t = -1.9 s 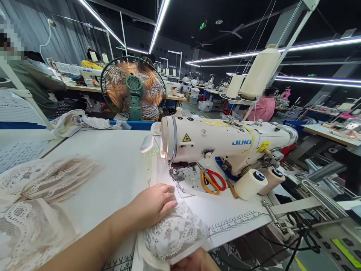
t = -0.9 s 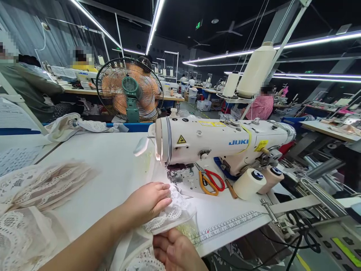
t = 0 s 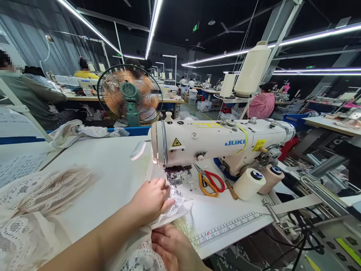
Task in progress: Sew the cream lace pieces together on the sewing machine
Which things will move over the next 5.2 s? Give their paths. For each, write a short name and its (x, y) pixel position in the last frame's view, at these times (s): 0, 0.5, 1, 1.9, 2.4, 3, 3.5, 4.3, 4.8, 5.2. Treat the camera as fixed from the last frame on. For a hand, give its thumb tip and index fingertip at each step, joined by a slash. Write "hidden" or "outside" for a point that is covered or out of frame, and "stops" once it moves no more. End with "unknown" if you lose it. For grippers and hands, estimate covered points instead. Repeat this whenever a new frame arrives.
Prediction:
cream lace bra piece: (146, 235) (146, 229) (136, 224) (141, 232) (140, 221) (140, 208) (140, 212) (154, 216) (157, 213) (157, 212)
left hand: (170, 199)/(166, 196) (168, 203)/(166, 191) (150, 200)/(164, 192) (167, 209)/(174, 208) (162, 195)/(171, 196) (155, 184)/(167, 184) (148, 196)/(158, 199) (151, 192)/(153, 195) (149, 195)/(162, 187) (152, 191)/(163, 184)
right hand: (161, 242)/(147, 229) (157, 247)/(144, 230) (184, 202)/(176, 190) (179, 205)/(180, 210) (178, 208)/(172, 197) (179, 209)/(172, 197) (178, 208)/(172, 197) (174, 219)/(169, 221) (176, 213)/(170, 201) (177, 209)/(170, 199)

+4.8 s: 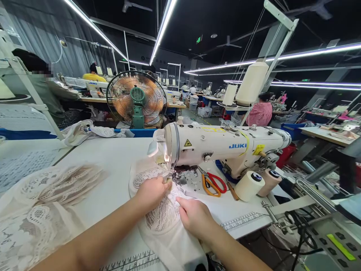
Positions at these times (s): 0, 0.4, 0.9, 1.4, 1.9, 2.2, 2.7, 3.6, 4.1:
cream lace bra piece: (164, 209) (163, 208) (164, 208) (164, 207) (161, 202) (165, 197) (162, 194) (163, 181) (161, 182)
left hand: (156, 192)/(168, 186) (159, 188)/(168, 183) (170, 191)/(173, 189) (170, 191)/(174, 186) (165, 186)/(169, 183) (160, 204)/(161, 192) (157, 209)/(159, 182) (155, 187)/(159, 173) (164, 218)/(164, 198)
right hand: (182, 209)/(175, 199) (182, 206)/(176, 197) (182, 205)/(176, 196) (182, 203)/(176, 193) (180, 198)/(177, 192) (186, 209)/(179, 206) (184, 202)/(176, 196) (189, 208)/(180, 201) (182, 218)/(177, 216)

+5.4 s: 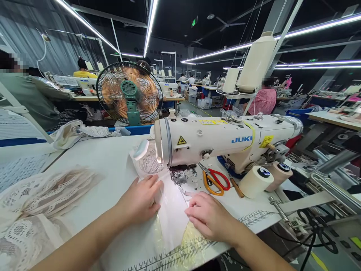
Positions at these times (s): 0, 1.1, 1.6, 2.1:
cream lace bra piece: (160, 177) (153, 168) stops
left hand: (154, 202)/(163, 185) (168, 208)/(174, 203) (165, 196)/(173, 195) (161, 193)/(173, 192)
right hand: (192, 218)/(189, 220) (185, 216)/(182, 209) (179, 210)/(177, 192) (177, 207)/(176, 190)

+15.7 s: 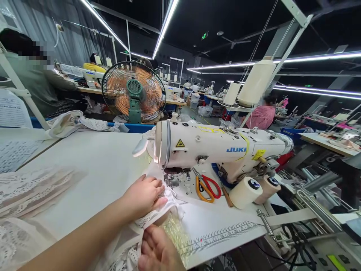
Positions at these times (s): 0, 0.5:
left hand: (162, 197)/(164, 193) (154, 195)/(160, 182)

